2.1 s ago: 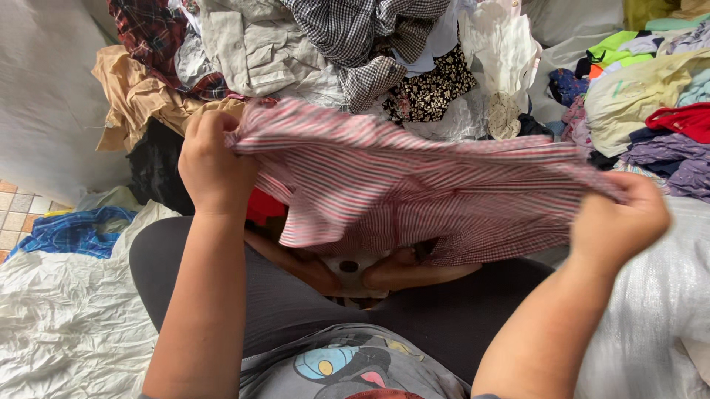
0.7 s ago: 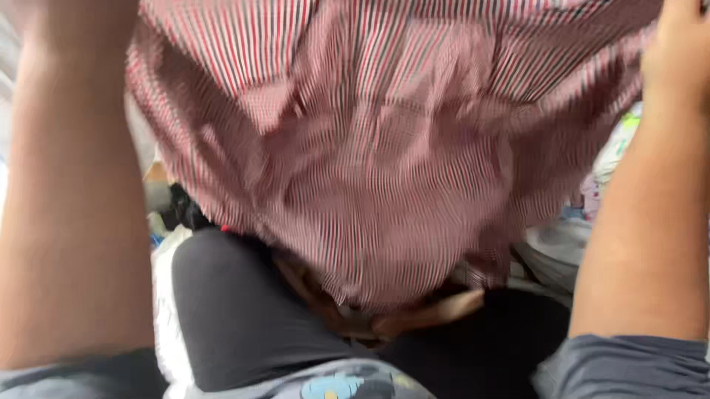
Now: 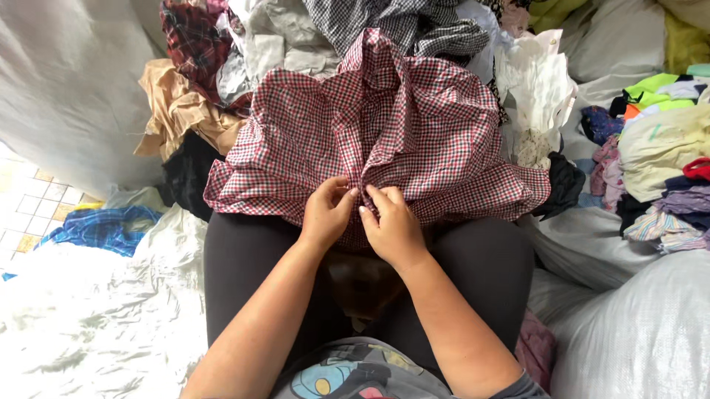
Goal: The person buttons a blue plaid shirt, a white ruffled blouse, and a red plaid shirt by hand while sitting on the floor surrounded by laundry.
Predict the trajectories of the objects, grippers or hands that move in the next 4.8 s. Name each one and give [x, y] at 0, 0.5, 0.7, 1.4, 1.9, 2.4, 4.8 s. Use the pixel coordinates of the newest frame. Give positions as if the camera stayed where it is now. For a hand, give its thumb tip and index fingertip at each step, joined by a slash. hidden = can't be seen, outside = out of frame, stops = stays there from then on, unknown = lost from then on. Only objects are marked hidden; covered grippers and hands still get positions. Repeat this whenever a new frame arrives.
red plaid button-up shirt: [377, 144] [375, 139] [380, 142] [387, 147] [386, 150] [387, 150] [370, 97]
left hand: [355, 197]/[349, 185] [358, 190]/[354, 182] [356, 192]/[352, 184] [373, 198]/[370, 184] [379, 200]/[373, 193] [382, 207]/[377, 202] unknown
right hand: [364, 215]/[369, 193] [365, 202]/[369, 197] [366, 205]/[372, 203] [380, 190]/[382, 192] [374, 194]/[375, 198] [383, 197]/[375, 201] outside

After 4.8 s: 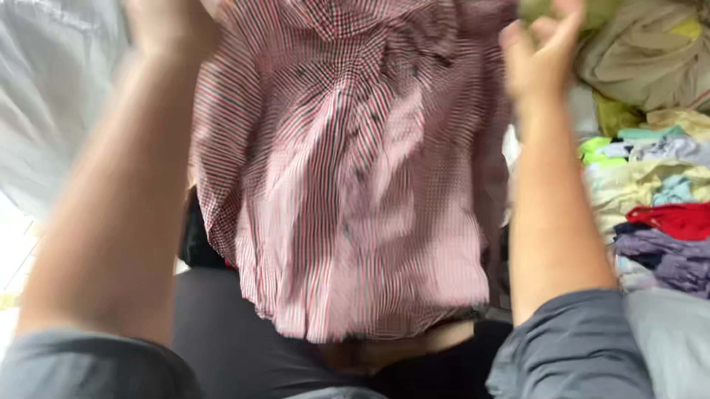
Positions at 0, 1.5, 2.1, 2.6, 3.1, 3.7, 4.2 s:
red plaid button-up shirt: [355, 161] [346, 164] [342, 171] [341, 169] [343, 167] [348, 140] [348, 143]
right hand: [508, 25]/[548, 6] [374, 222]/[381, 218] [349, 234]/[350, 234] [351, 236]/[349, 238] [360, 234]/[355, 239] [363, 187]/[360, 182] [353, 187]/[355, 188]

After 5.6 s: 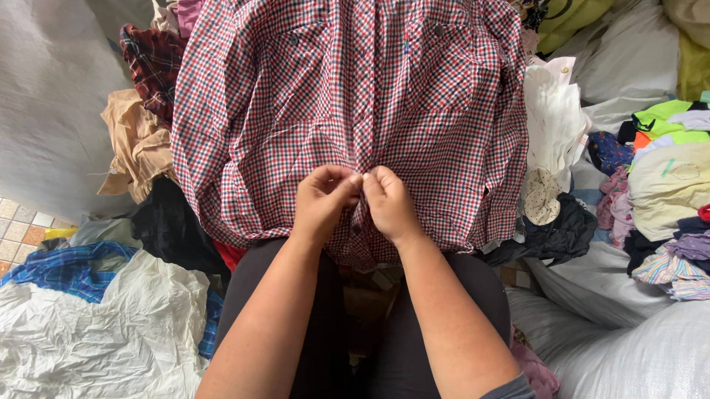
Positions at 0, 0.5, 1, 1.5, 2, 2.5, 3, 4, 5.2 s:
left hand: [358, 179]/[351, 177] [362, 190]/[346, 171] [339, 182]/[335, 174] [336, 174]/[337, 172] [338, 176]/[342, 172] [361, 190]/[353, 181] [361, 187]/[336, 164] [335, 181]/[333, 173] [286, 157]/[266, 160]
right hand: [369, 185]/[361, 194] [357, 221]/[361, 217] [355, 180]/[357, 179] [353, 176]/[355, 179] [354, 177]/[356, 182] [365, 178]/[359, 187] [352, 233]/[358, 231] [341, 178]/[344, 178] [395, 159]/[407, 170]

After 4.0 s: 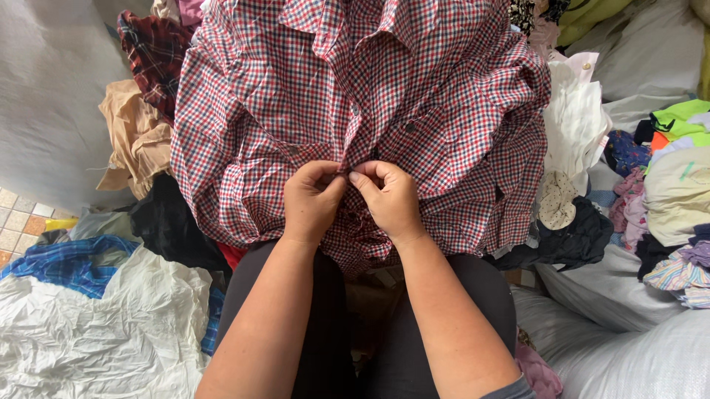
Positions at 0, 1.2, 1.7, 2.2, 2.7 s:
red plaid button-up shirt: [359, 131] [358, 134] [394, 158] outside outside
left hand: [343, 181]/[341, 173] [293, 157]/[271, 159] [197, 189]/[213, 204] outside/[510, 386] outside
right hand: [350, 178]/[353, 178] [408, 160]/[421, 172] [621, 193]/[607, 189] outside outside

